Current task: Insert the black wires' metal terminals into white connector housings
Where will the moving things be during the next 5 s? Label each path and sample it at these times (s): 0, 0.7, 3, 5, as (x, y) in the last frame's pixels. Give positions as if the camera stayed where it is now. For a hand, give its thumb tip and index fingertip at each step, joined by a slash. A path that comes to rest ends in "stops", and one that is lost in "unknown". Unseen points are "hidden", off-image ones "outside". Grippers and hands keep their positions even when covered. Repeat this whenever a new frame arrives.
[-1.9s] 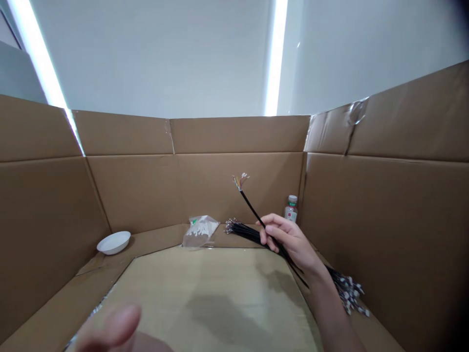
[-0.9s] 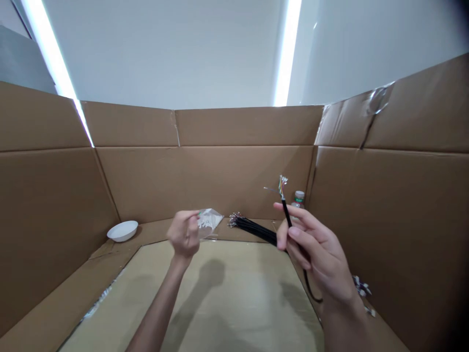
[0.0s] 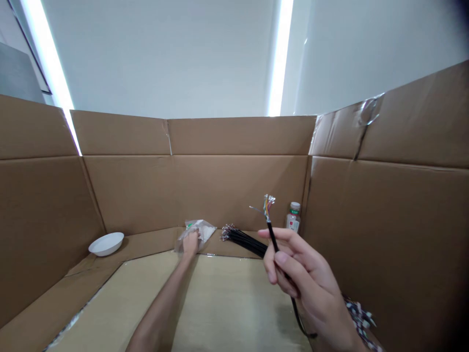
black cable with colored wire ends: (292, 296) (252, 333) hidden hidden
left hand: (204, 239)/(200, 236) (201, 254)/(210, 248) unknown
right hand: (275, 245)/(259, 233) (224, 273)/(230, 298) (278, 289)/(283, 294) (247, 225)/(241, 223)

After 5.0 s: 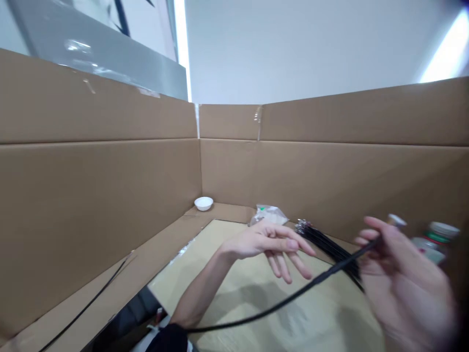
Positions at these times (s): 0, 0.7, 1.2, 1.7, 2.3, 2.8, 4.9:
black cable with colored wire ends: (271, 310) (294, 290) (301, 300) (297, 304) (293, 301) (285, 298) (253, 253)
left hand: (301, 245)/(315, 257) (271, 225)/(280, 210) (270, 239)/(295, 226) (270, 240)/(291, 235) (270, 238)/(291, 235) (283, 266)/(298, 276) unknown
right hand: (381, 225)/(366, 221) (308, 226)/(305, 233) (295, 237)/(292, 246) (293, 238)/(290, 245) (296, 231)/(292, 239) (304, 228)/(299, 234) (268, 263)/(261, 233)

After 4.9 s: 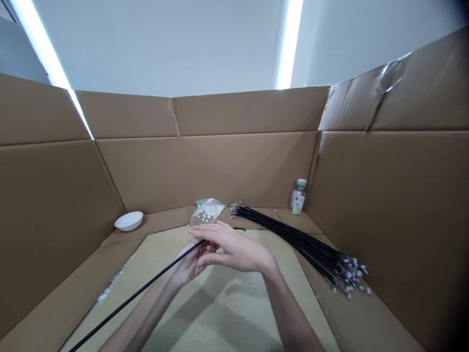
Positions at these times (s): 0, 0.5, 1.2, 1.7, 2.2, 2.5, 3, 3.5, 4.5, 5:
black cable with colored wire ends: (180, 258) (182, 265) (219, 228) (243, 211) (249, 207) (259, 214) (255, 226) (239, 244) (245, 253) (246, 255)
right hand: (196, 260)/(186, 233) (194, 255)/(186, 269) (226, 230)/(224, 234) (248, 216)/(245, 217) (250, 210)/(244, 206) (255, 211)/(251, 216) (255, 223)/(263, 240) (219, 221)/(223, 234) (226, 239)/(229, 254) (227, 239)/(230, 254)

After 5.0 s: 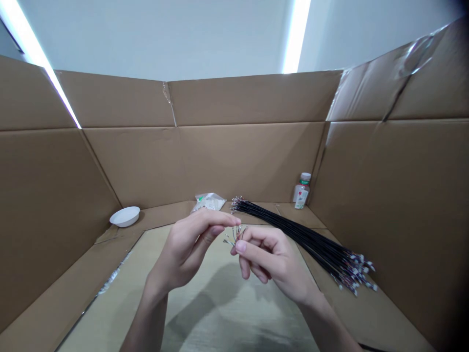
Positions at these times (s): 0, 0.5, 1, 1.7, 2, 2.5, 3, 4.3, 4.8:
black cable with colored wire ends: (256, 259) (267, 269) (260, 261) (259, 263) (263, 257) (275, 256) (275, 257) (328, 320) (333, 329)
small white connector housing: hidden hidden hidden hidden hidden hidden (230, 223) (244, 231) (248, 228)
left hand: (219, 227)/(237, 226) (215, 227)/(234, 227) (216, 227)/(235, 225) (221, 215)/(232, 225) (223, 215)/(234, 226) (218, 209)/(233, 207) (236, 225)/(236, 215) (247, 237)/(245, 231) (244, 229)/(249, 230)
right hand: (234, 241)/(237, 258) (240, 227)/(243, 242) (237, 237)/(247, 257) (236, 243)/(246, 259) (237, 244)/(244, 243) (244, 227)/(248, 234) (247, 230)/(250, 236) (255, 234)/(257, 245) (252, 228)/(254, 236)

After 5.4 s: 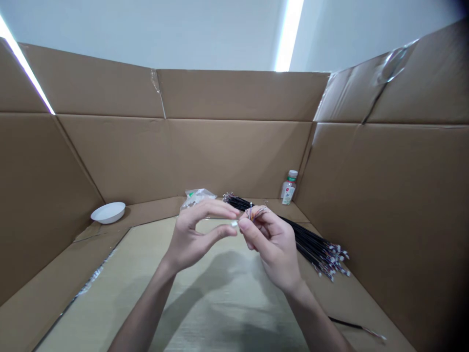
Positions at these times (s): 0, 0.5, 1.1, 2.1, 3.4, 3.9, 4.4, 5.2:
black cable with colored wire ends: (315, 311) (313, 309) (313, 314) (303, 316) (276, 292) (275, 292) (267, 280) (280, 295)
small white connector housing: (234, 224) (207, 270) (206, 274) (219, 238) (229, 228) (230, 227) (231, 224) (238, 220)
left hand: (233, 227)/(234, 216) (189, 240)/(242, 240) (222, 229)/(230, 243) (226, 227)/(225, 231) (230, 222)/(235, 218) (223, 223)/(227, 228) (225, 216)/(230, 221) (239, 220)/(228, 210)
right hand: (240, 219)/(243, 228) (210, 273)/(220, 275) (209, 279)/(215, 280) (220, 243)/(230, 237) (237, 221)/(244, 235) (232, 226)/(234, 237) (237, 224)/(243, 236) (243, 224)/(251, 237)

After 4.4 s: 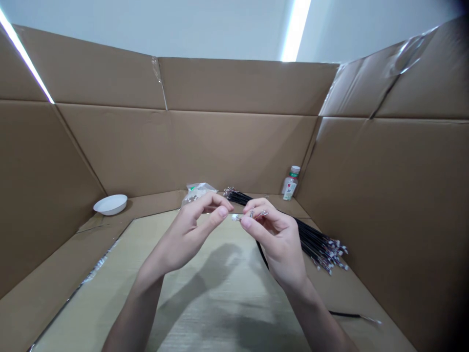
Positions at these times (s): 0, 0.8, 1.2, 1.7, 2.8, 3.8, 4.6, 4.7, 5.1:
black cable with colored wire ends: (270, 272) (281, 286) (281, 284) (280, 281) (281, 276) (284, 292) (284, 292) (285, 286) (284, 291)
small white connector housing: (234, 217) (240, 214) (241, 214) (241, 213) (243, 214) (238, 212) (234, 207) (231, 205) (225, 212)
left hand: (228, 209)/(232, 215) (242, 213)/(231, 203) (242, 212)/(230, 204) (242, 212)/(228, 205) (245, 213)/(229, 203) (239, 210)/(224, 203) (233, 207)/(220, 198) (231, 205)/(218, 196) (226, 211)/(225, 197)
right hand: (240, 217)/(245, 229) (246, 217)/(254, 231) (245, 217)/(253, 228) (245, 215)/(252, 227) (249, 217)/(261, 230) (241, 215)/(246, 228) (240, 210)/(238, 214) stops

